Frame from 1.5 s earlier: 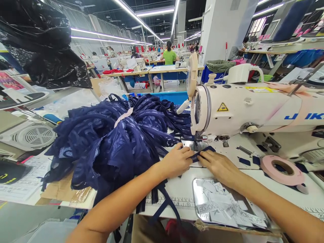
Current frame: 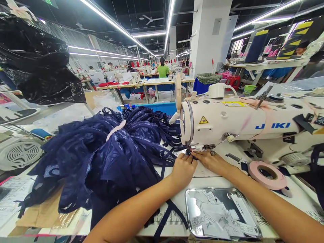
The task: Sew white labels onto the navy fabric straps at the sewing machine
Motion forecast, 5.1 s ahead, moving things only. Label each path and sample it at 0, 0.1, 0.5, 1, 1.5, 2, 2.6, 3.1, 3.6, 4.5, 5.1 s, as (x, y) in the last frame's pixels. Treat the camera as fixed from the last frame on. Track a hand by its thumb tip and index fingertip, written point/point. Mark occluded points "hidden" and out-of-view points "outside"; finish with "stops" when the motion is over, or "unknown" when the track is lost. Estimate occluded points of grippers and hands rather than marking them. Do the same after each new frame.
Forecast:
navy fabric strap: (193, 155) (193, 156) (187, 159) (189, 155) stops
left hand: (192, 164)/(193, 164) (193, 164)/(193, 164) (175, 162)/(180, 161) (184, 168)/(191, 162) (184, 168)/(190, 162) (182, 168)/(189, 161) (182, 165)/(188, 158) (181, 163)/(190, 158) (181, 164)/(190, 158) (183, 161)/(189, 160) (185, 155)/(186, 156)
right hand: (200, 157)/(190, 154) (200, 157)/(190, 154) (198, 162)/(192, 158) (197, 162)/(190, 159) (197, 164)/(190, 162) (196, 163)/(189, 160) (196, 163)/(189, 159) (197, 162)/(190, 158) (196, 163)/(190, 158) (193, 158)/(192, 161) (193, 158)/(193, 161)

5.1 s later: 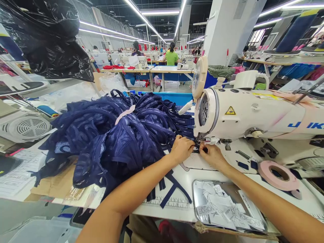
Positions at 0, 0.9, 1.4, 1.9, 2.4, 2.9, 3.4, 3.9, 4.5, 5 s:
navy fabric strap: (196, 146) (196, 147) (196, 146) (197, 145) (197, 144) (191, 141) (190, 139) (190, 139) (190, 137) (177, 136)
left hand: (193, 146)/(193, 147) (189, 150)/(195, 147) (192, 150)/(197, 150) (191, 152)/(196, 151) (188, 152)/(195, 149) (188, 148)/(187, 146) (190, 146)/(192, 141) (190, 146)/(193, 142) (191, 142)/(191, 140) (179, 137)/(176, 141)
right hand: (201, 149)/(200, 152) (201, 149)/(200, 152) (202, 148)/(198, 149) (206, 154)/(198, 151) (205, 153)/(198, 149) (203, 149)/(200, 144) (211, 160)/(206, 154) (209, 156)/(204, 157) (209, 154)/(204, 156) (215, 150)/(209, 151)

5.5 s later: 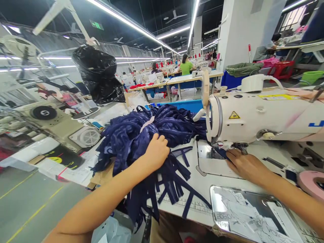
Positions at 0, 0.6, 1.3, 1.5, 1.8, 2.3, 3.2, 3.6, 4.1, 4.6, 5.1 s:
tied bundle of navy garments: (144, 136) (143, 138) (140, 141) (140, 143) (140, 144) (146, 139) stops
navy fabric strap: hidden hidden hidden hidden hidden hidden hidden hidden (207, 176) (210, 155) (207, 154)
white label: hidden hidden hidden hidden hidden hidden hidden hidden (232, 199) (246, 172) (211, 164)
left hand: (168, 155)/(165, 154) (153, 162)/(158, 158) (137, 189)/(138, 191) (149, 198)/(152, 194) (168, 163)/(176, 156) (181, 159)/(186, 161) (171, 186)/(174, 187) (170, 182)/(178, 183) (196, 170)/(200, 174) (212, 158)/(211, 160) (216, 159)/(213, 162)
right hand: (230, 159)/(230, 160) (168, 151)/(168, 152) (175, 148)/(179, 150) (175, 164)/(177, 166) (187, 202)/(182, 198) (179, 139)/(180, 132) (263, 182)/(257, 185) (261, 210)/(258, 213) (231, 197)/(235, 207) (259, 171)/(259, 175) (220, 160)/(220, 163)

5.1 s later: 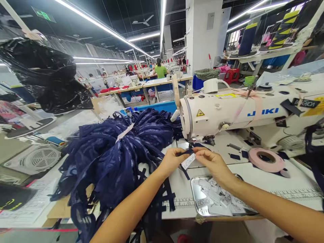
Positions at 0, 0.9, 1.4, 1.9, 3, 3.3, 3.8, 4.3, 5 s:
navy fabric strap: (184, 153) (184, 154) (184, 155) (192, 152) (193, 158) (193, 157) (194, 158) (193, 159) (194, 152)
white label: (188, 161) (186, 157) (190, 157) (195, 151) hidden hidden hidden hidden hidden
left hand: (192, 155)/(190, 159) (190, 157)/(188, 158) (193, 158)/(187, 160) (193, 153)/(195, 156) (190, 161)/(188, 164) (191, 160)/(189, 163) (191, 162)/(189, 164) (190, 161)/(187, 163) (194, 160)/(195, 160)
right hand: (195, 156)/(195, 158) (188, 152)/(191, 155) (208, 143)/(207, 144) (217, 125)/(212, 122) (197, 153)/(199, 158) (195, 153)/(197, 159) (197, 156)/(196, 160) (201, 162)/(195, 162) (206, 153)/(194, 151)

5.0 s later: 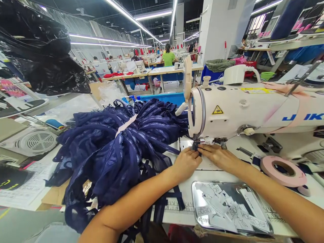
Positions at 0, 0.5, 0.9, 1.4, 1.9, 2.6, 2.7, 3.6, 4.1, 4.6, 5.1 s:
navy fabric strap: (198, 152) (199, 150) (200, 149) (197, 148) (196, 147) (195, 147) (195, 147) (194, 145) (188, 141) stops
left hand: (197, 161)/(198, 161) (199, 159)/(199, 159) (198, 155)/(199, 157) (192, 155)/(193, 155) (187, 161)/(196, 154) (188, 155)/(194, 153) (187, 157)/(195, 154) (185, 152)/(194, 149) (186, 149)/(185, 145) (188, 147)/(190, 143) (188, 147)/(191, 143)
right hand: (212, 154)/(198, 150) (210, 151)/(197, 148) (210, 149)/(197, 147) (205, 154)/(199, 152) (204, 155)/(197, 153) (205, 156)/(198, 155) (205, 157)/(198, 154) (201, 157)/(196, 149) (201, 152)/(200, 144) (211, 156)/(202, 155) (209, 156)/(202, 156)

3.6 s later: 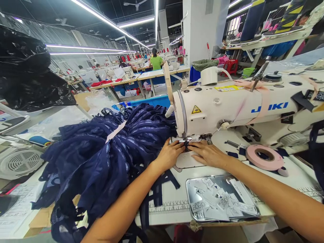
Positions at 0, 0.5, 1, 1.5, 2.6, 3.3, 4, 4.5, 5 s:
navy fabric strap: (186, 145) (179, 141) (178, 139) (179, 140) (180, 138) hidden hidden hidden hidden
navy fabric strap: hidden hidden hidden hidden hidden (178, 167) (192, 153) (192, 156) (185, 156)
white label: hidden hidden hidden hidden hidden hidden (229, 192) (235, 180) (193, 159)
left hand: (177, 153)/(186, 149) (178, 149)/(177, 146) (180, 148)/(182, 143) (180, 147)/(183, 143) (181, 143)/(182, 141) (173, 164)/(173, 167) (192, 154)/(193, 155) (193, 158)/(192, 161) (195, 162)/(190, 167)
right hand: (193, 155)/(188, 148) (192, 150)/(191, 143) (202, 154)/(194, 154) (200, 153)/(194, 154) (199, 152)/(194, 153) (203, 148)/(200, 145) (233, 199)/(232, 200) (226, 179)/(225, 183) (191, 161)/(186, 151)

